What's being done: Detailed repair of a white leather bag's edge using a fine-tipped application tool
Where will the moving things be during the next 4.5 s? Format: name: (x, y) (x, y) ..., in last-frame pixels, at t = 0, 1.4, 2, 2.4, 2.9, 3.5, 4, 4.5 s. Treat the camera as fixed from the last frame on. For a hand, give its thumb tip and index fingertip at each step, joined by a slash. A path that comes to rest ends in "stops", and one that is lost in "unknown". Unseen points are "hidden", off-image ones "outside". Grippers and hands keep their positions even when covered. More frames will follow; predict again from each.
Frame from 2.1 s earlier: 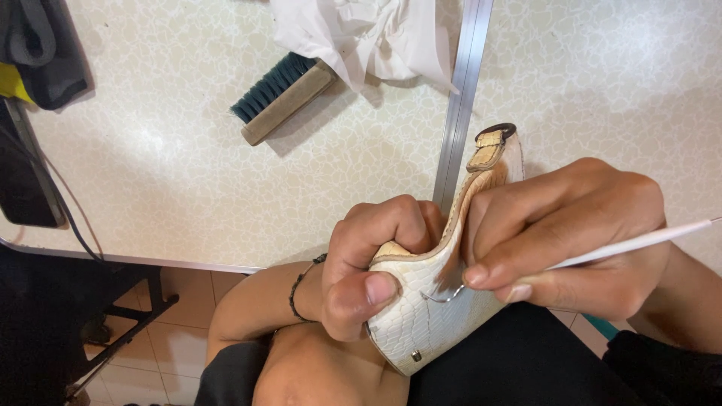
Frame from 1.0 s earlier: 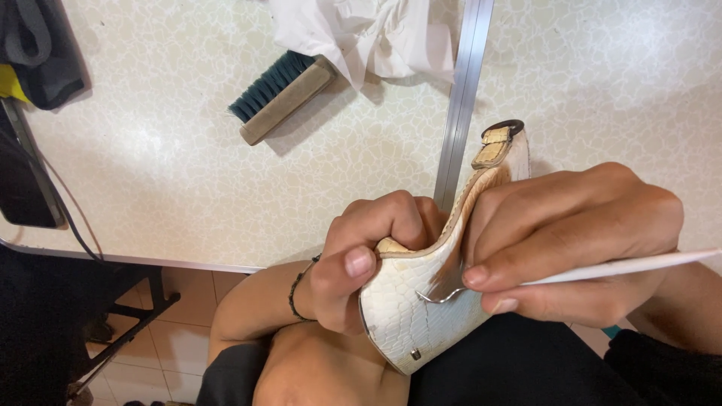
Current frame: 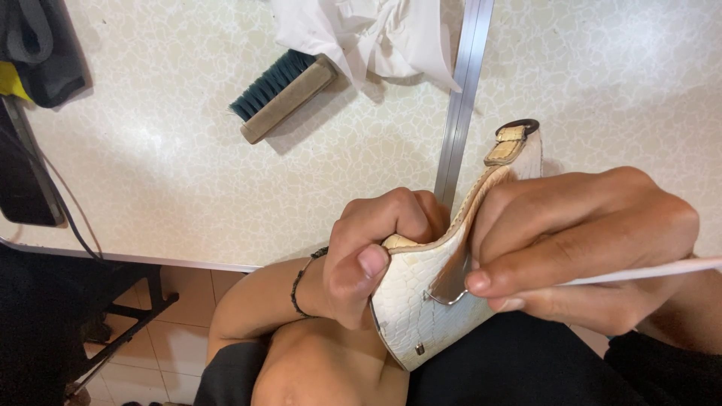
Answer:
white crocodile-pattern leather bag: (446, 271) (443, 267) (445, 268) (449, 249) (440, 252) (456, 246) (479, 228) (489, 240)
white-handled metal pick tool: (598, 279) (594, 277) (594, 286) (628, 234) (587, 272) (608, 216) (615, 200) (619, 229)
left hand: (380, 247)/(406, 260) (380, 242)/(402, 257) (378, 246)/(401, 258) (353, 225)/(377, 236) (392, 315)/(393, 251) (380, 253)/(393, 226) (415, 232)/(424, 217) (426, 245)/(428, 232)
right hand: (486, 294)/(473, 286) (484, 283)/(473, 288) (482, 298)/(471, 300) (533, 249)/(532, 229) (505, 313)/(473, 275) (540, 228)/(507, 236) (551, 221)/(571, 218) (564, 259)/(568, 250)

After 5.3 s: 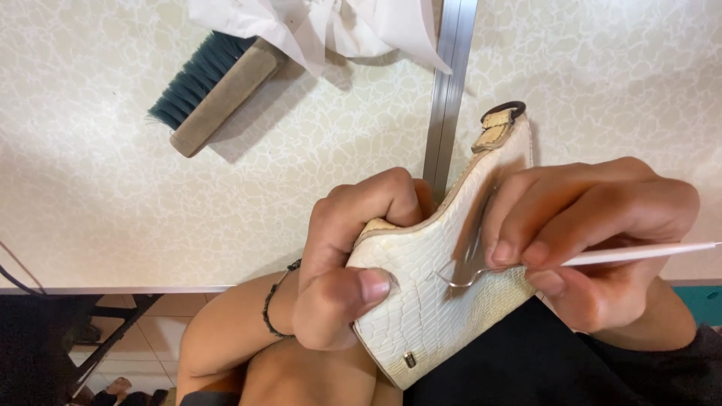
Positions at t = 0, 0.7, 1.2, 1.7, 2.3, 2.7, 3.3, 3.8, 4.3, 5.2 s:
white-handled metal pick tool: (598, 256) (605, 282) (594, 290) (588, 290) (588, 292) (589, 297) (592, 294) (591, 294) (586, 297) (587, 290)
left hand: (388, 276)/(388, 253) (366, 248)/(404, 245) (385, 223)/(407, 252) (378, 229)/(398, 254) (382, 233)/(397, 256) (382, 235)/(400, 257) (379, 232)/(402, 257) (382, 235)/(404, 260) (379, 238)/(402, 259) (377, 232)/(400, 258)
right hand: (529, 265)/(533, 266) (539, 274)/(522, 278) (519, 283)/(502, 279) (499, 281)/(484, 277) (496, 279)/(487, 278) (500, 288)/(485, 283) (502, 278)/(489, 279) (505, 286)/(489, 284) (497, 288)/(483, 281) (498, 281)/(488, 282)

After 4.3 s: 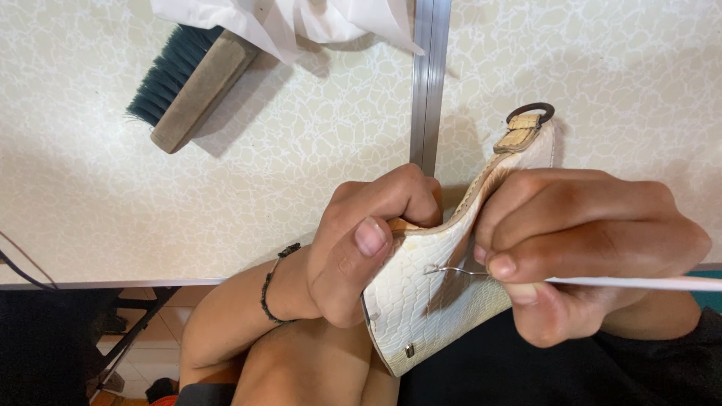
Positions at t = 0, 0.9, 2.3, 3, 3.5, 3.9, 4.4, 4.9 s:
white-handled metal pick tool: (611, 282) (612, 274) (614, 277) (608, 292) (603, 255) (604, 282) stops
left hand: (385, 227)/(408, 247) (382, 220)/(406, 246) (382, 222)/(402, 244) (378, 210)/(403, 236) (368, 205)/(399, 235) (384, 214)/(403, 238) stops
right hand: (512, 275)/(495, 266) (514, 267)/(501, 267) (509, 267)/(493, 268) (506, 272)/(477, 256) (490, 249)/(476, 245) (498, 266)/(475, 259) (498, 269)/(472, 262) (495, 263)/(470, 259)

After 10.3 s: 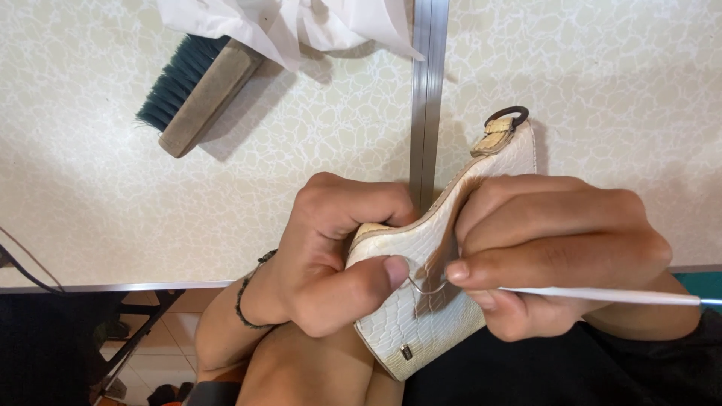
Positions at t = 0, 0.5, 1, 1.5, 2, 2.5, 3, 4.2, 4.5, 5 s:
white crocodile-pattern leather bag: (438, 266) (432, 274) (429, 283) (429, 282) (428, 285) (428, 285) (428, 285) (443, 290) (444, 296) (446, 297)
white-handled metal pick tool: (575, 293) (574, 295) (564, 281) (563, 279) (564, 275) (563, 274) (563, 272) (578, 236) (584, 242) (586, 244)
left hand: (404, 267)/(385, 264) (408, 250)/(381, 266) (407, 246)/(377, 264) (407, 247)/(373, 265) (407, 244)/(373, 263) (407, 243)/(373, 265) (406, 241)/(373, 263) (431, 230)/(383, 257) (438, 248)/(391, 270) (439, 247)/(393, 271)
right hand: (475, 288)/(452, 274) (479, 290)/(452, 277) (470, 275)/(453, 276) (468, 270)/(454, 274) (464, 264)/(454, 273) (471, 266)/(456, 273) (469, 265)/(456, 272) (487, 248)/(472, 250) (496, 260)/(477, 264) (492, 261)/(476, 266)

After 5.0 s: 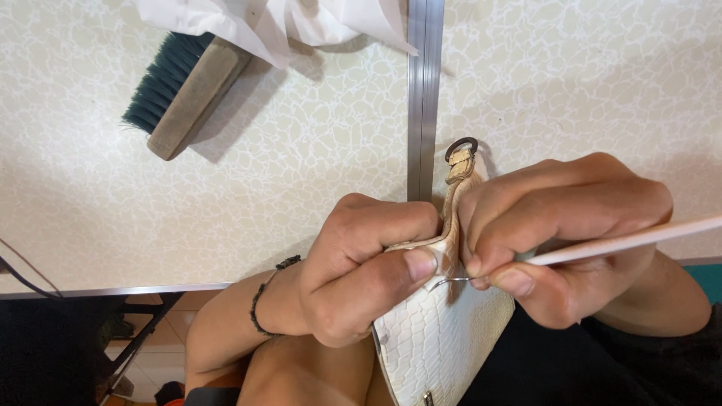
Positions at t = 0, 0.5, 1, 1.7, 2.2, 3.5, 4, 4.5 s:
white-handled metal pick tool: (591, 248) (588, 249) (590, 248) (588, 247) (590, 246) (586, 272) (586, 275) (609, 227)
left hand: (436, 253)/(389, 277) (430, 256)/(379, 273) (430, 254)/(382, 274) (430, 253)/(391, 280) (429, 254)/(391, 280) (411, 284)/(376, 287) (409, 284)/(370, 282) (404, 271)/(366, 279)
right hand: (491, 266)/(475, 270) (488, 264)/(474, 270) (489, 268)/(471, 269) (487, 264)/(470, 268) (489, 265)/(472, 269) (472, 288)/(460, 288) (472, 289)/(459, 292) (521, 231)/(494, 208)

